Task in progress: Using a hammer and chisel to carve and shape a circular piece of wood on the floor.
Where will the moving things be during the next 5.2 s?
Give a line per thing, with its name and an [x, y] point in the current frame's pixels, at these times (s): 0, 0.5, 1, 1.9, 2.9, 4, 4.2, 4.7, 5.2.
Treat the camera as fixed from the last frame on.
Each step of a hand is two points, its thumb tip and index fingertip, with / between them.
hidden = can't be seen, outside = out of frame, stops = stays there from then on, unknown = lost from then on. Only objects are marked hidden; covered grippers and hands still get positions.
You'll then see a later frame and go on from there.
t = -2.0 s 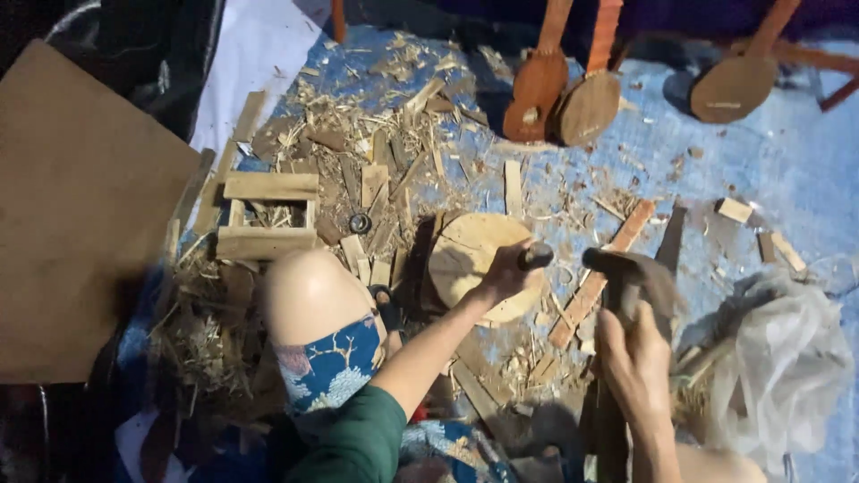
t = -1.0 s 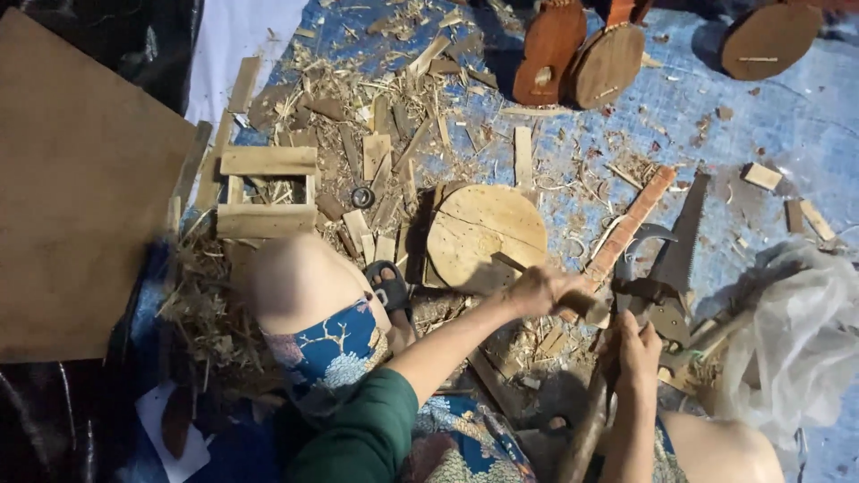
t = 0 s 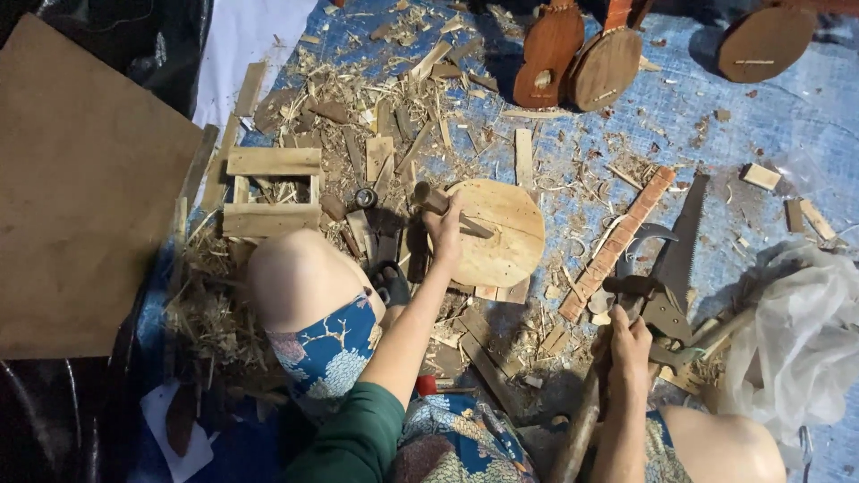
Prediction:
claw hammer with wooden handle: [608, 352] [604, 347] [587, 331] [592, 172] [593, 284] [601, 374] [601, 371] [600, 368] [594, 363]
wood-handled chisel: [450, 212] [485, 191] [503, 173] [508, 174] [516, 168] [467, 177] [469, 178] [469, 179] [480, 183]
left hand: [461, 195]/[450, 197] [509, 169]/[497, 174] [524, 159]/[517, 160] [533, 166]/[522, 148] [537, 159]/[523, 149] [483, 162]/[472, 160] [485, 165]/[473, 164] [485, 165]/[474, 163] [501, 172]/[494, 178]
right hand: [620, 310]/[615, 320] [607, 306]/[603, 317] [585, 296]/[583, 307] [559, 128]/[571, 143] [591, 241]/[585, 256] [605, 347]/[598, 360] [603, 344]/[595, 357] [600, 339]/[593, 349] [589, 335]/[585, 346]

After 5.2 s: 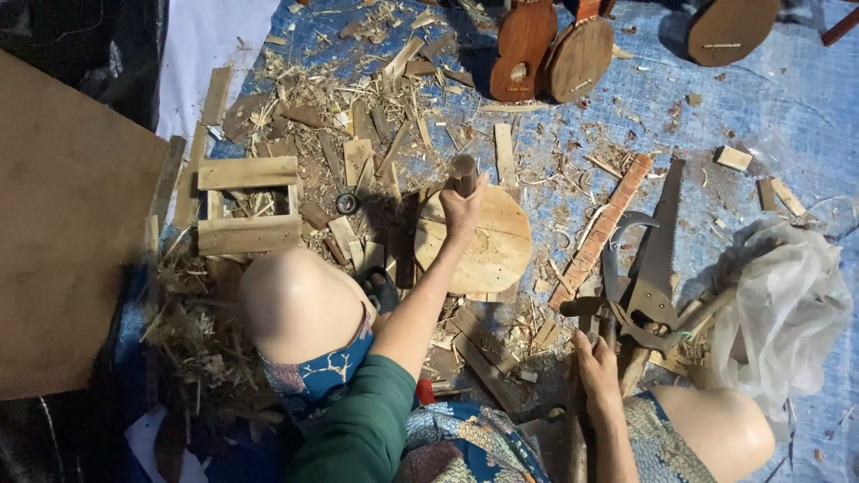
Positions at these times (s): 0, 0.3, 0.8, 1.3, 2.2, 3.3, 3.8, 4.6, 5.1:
claw hammer with wooden handle: [587, 362] [575, 317] [543, 212] [543, 221] [583, 364] [545, 378] [532, 369] [536, 385] [543, 378]
wood-handled chisel: [463, 188] [466, 193] [479, 194] [475, 194] [421, 192] [437, 247] [435, 256] [471, 270] [449, 261]
left hand: [484, 176]/[478, 183] [490, 178]/[485, 183] [496, 184]/[492, 180] [489, 185]/[487, 187] [422, 165]/[418, 176] [441, 220]/[435, 220] [452, 229]/[450, 233] [489, 246]/[484, 256] [463, 235]/[460, 234]
right hand: [580, 335]/[576, 346] [556, 278]/[556, 294] [495, 174]/[516, 178] [505, 173]/[520, 176] [578, 333]/[570, 345] [529, 348]/[529, 359] [519, 350]/[519, 361] [523, 366]/[526, 378] [532, 356]/[530, 366]

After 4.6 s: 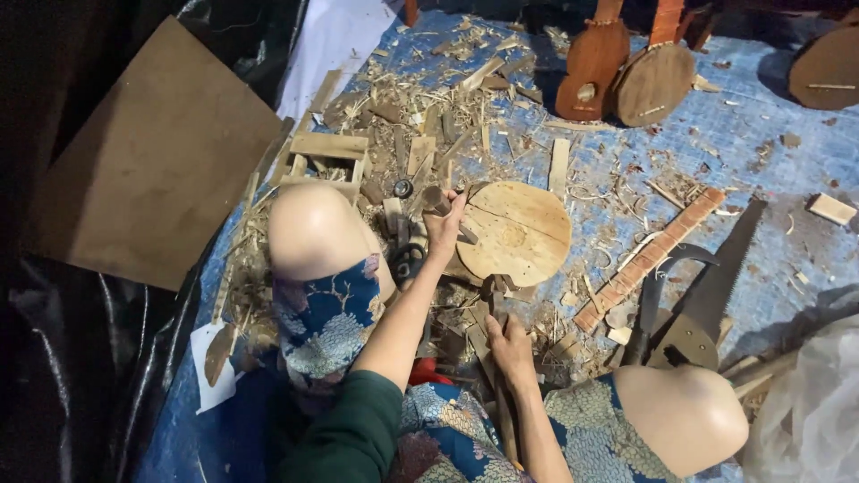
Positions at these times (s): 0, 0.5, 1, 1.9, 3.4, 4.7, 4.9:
claw hammer with wooden handle: [499, 338] [510, 336] [524, 332] [514, 338] [511, 334] [509, 331] [516, 318]
wood-handled chisel: [447, 215] [429, 205] [452, 176] [456, 176] [461, 186] [478, 193] [478, 192]
left hand: [464, 196]/[459, 204] [443, 184]/[441, 184] [471, 162]/[468, 168] [473, 158]/[469, 163] [483, 173]/[478, 175] [500, 182]/[494, 173] [500, 180]/[495, 176]
right hand: [488, 316]/[493, 332] [501, 312]/[502, 326] [520, 312]/[515, 323] [508, 313]/[513, 323] [504, 312]/[504, 329] [502, 309]/[502, 322] [509, 294]/[508, 306]

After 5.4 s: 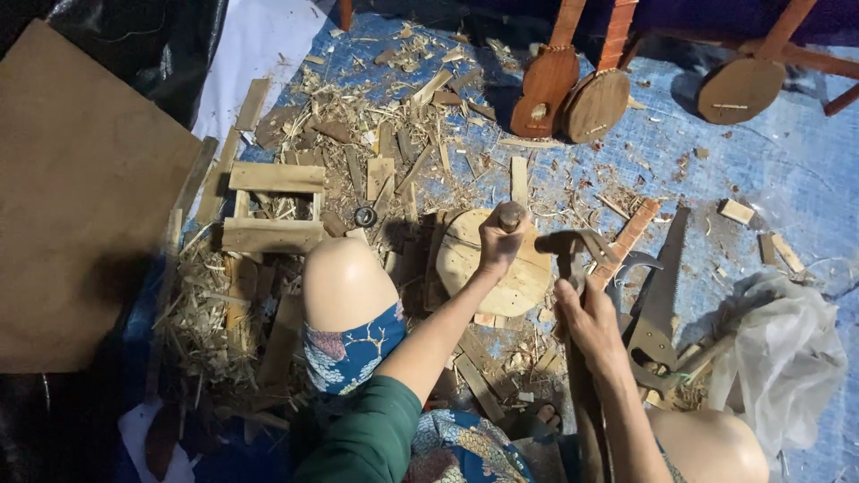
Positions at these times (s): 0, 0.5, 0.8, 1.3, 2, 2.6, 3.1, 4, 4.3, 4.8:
claw hammer with wooden handle: [574, 319] [590, 277] [594, 258] [574, 265] [596, 384] [584, 380] [579, 379] [591, 346] [599, 289] [603, 314]
wood-handled chisel: [506, 228] [506, 226] [505, 226] [505, 224] [484, 204] [485, 217] [487, 221] [515, 231] stops
left hand: [532, 214]/[524, 214] [537, 216]/[525, 211] [538, 214]/[523, 206] [531, 214]/[519, 205] [496, 181]/[490, 184] [500, 198]/[496, 207] [508, 204]/[505, 210] [548, 225]/[537, 228] [548, 231]/[539, 228] [540, 221]/[531, 221]
right hand: [563, 281]/[559, 289] [563, 232]/[566, 243] [567, 220]/[567, 223] [543, 220]/[555, 229] [599, 357]/[593, 365] [581, 351]/[575, 359] [575, 347]/[571, 356] [583, 305]/[577, 309] [563, 252]/[570, 259] [596, 280]/[590, 294]

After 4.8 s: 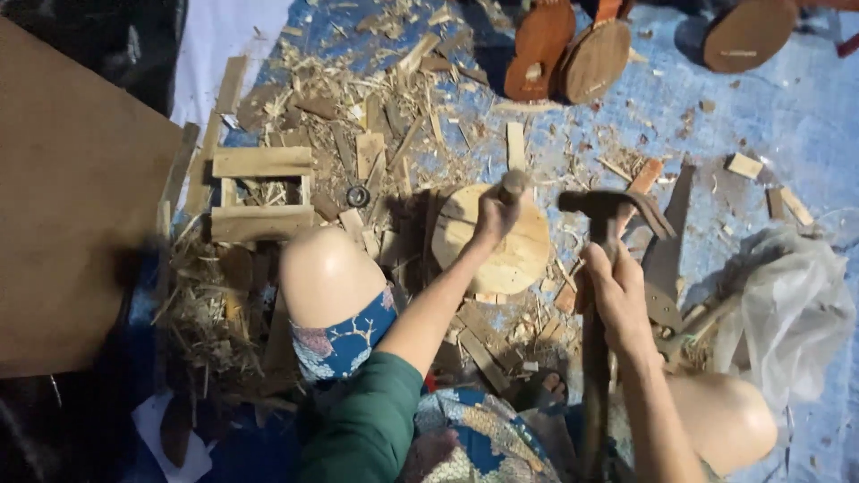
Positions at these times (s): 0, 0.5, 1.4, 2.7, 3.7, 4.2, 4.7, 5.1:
claw hammer with wooden handle: [599, 284] [601, 360] [582, 355] [595, 279] [628, 365] [616, 360] [613, 362] [606, 361]
wood-handled chisel: [506, 200] [471, 187] [482, 201] [507, 232] [498, 216] [458, 198] [418, 213] [469, 201]
left hand: [534, 191]/[524, 192] [481, 163]/[477, 169] [509, 184]/[501, 188] [529, 213]/[521, 216] [516, 209]/[515, 201] [471, 177]/[463, 180] [411, 189]/[412, 201] [498, 176]/[483, 177]
right hand: [592, 250]/[585, 265] [605, 324]/[597, 339] [582, 319]/[578, 332] [558, 248]/[575, 258] [649, 326]/[636, 334] [631, 324]/[616, 329] [624, 321]/[609, 329] [616, 322]/[605, 332]

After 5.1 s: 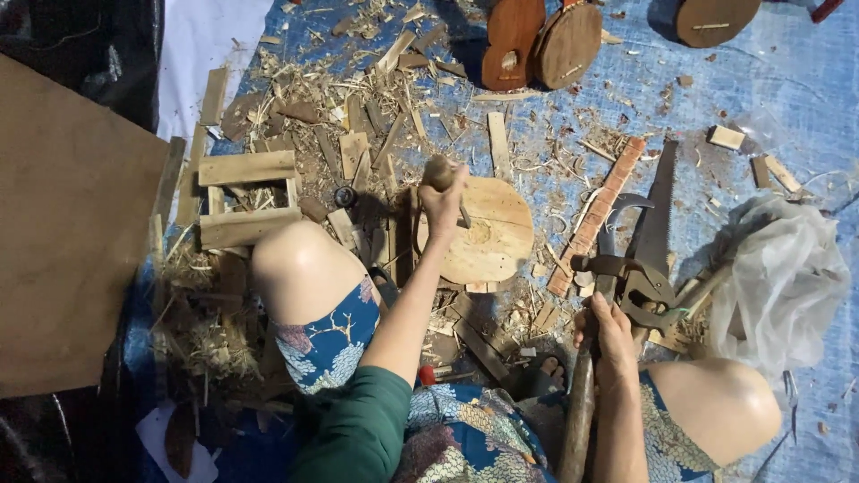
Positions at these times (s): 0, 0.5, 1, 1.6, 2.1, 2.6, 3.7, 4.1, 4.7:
claw hammer with wooden handle: [593, 335] [584, 330] [575, 239] [563, 240] [592, 307] [594, 333] [596, 351] [591, 345] [588, 340]
wood-handled chisel: [446, 189] [455, 195] [472, 198] [473, 201] [440, 184] [496, 228] [521, 263] [516, 257] [517, 256]
left hand: [471, 162]/[457, 165] [486, 173]/[474, 180] [502, 181]/[493, 186] [489, 180]/[478, 193] [455, 162]/[439, 169] [493, 218]/[497, 215] [560, 263]/[545, 270] [555, 258]/[538, 258] [550, 249]/[537, 257]
right hand: [600, 296]/[590, 307] [588, 291]/[579, 304] [551, 205]/[550, 215] [525, 212]/[544, 237] [597, 267]/[589, 283] [601, 298]/[594, 312] [599, 328]/[593, 338] [593, 323]/[587, 337] [587, 317]/[579, 329]

